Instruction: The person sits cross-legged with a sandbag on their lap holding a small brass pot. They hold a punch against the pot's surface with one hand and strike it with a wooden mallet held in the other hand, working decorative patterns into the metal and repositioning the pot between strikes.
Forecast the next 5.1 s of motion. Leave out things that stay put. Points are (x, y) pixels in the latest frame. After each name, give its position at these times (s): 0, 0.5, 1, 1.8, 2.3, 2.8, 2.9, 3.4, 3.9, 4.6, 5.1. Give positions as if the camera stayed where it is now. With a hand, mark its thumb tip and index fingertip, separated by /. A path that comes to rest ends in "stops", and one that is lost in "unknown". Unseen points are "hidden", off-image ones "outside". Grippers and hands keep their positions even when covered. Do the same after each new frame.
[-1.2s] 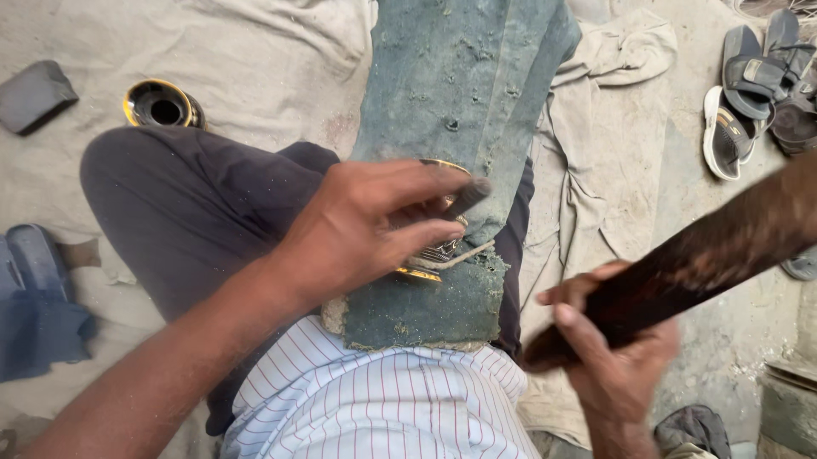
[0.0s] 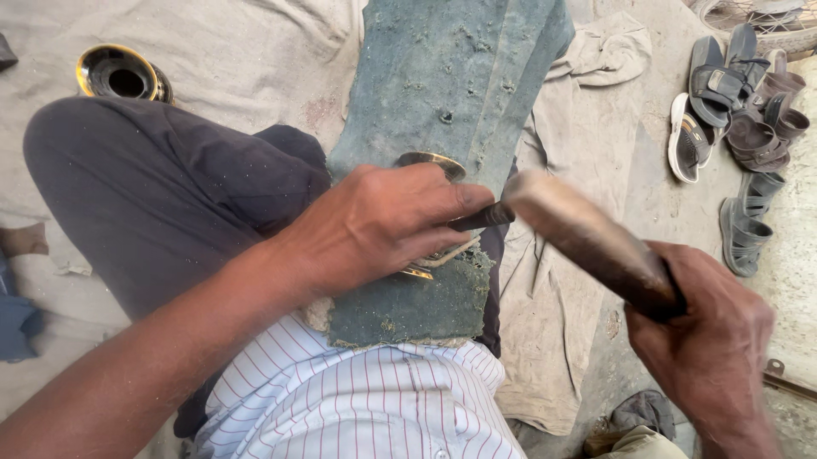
wooden mallet stick: (597, 247) (679, 241) (653, 255) (752, 284) (656, 282) (591, 276) (738, 313) (610, 270) (583, 266) (659, 221) (586, 129)
dark metal punch: (479, 218) (483, 220) (485, 228) (487, 237) (488, 245) (486, 248) (488, 246) (494, 233) (491, 232) (413, 170) (406, 179)
left hand: (464, 241)/(491, 199) (466, 241)/(494, 203) (467, 244)/(498, 218) (465, 241)/(502, 226) (470, 256)/(514, 233) (465, 253)/(507, 235) (468, 255)/(509, 237) (471, 256)/(515, 222) (468, 254)/(505, 228) (428, 205)/(425, 159) (428, 209)/(408, 161)
right hand: (627, 283)/(632, 255) (620, 278)/(640, 254) (618, 297)/(623, 268) (622, 293)/(640, 279) (618, 300)/(624, 288) (603, 303)/(621, 287) (611, 297)/(628, 288) (586, 308)/(603, 295) (593, 300)/(601, 289) (522, 280)/(547, 260) (658, 190)/(663, 130)

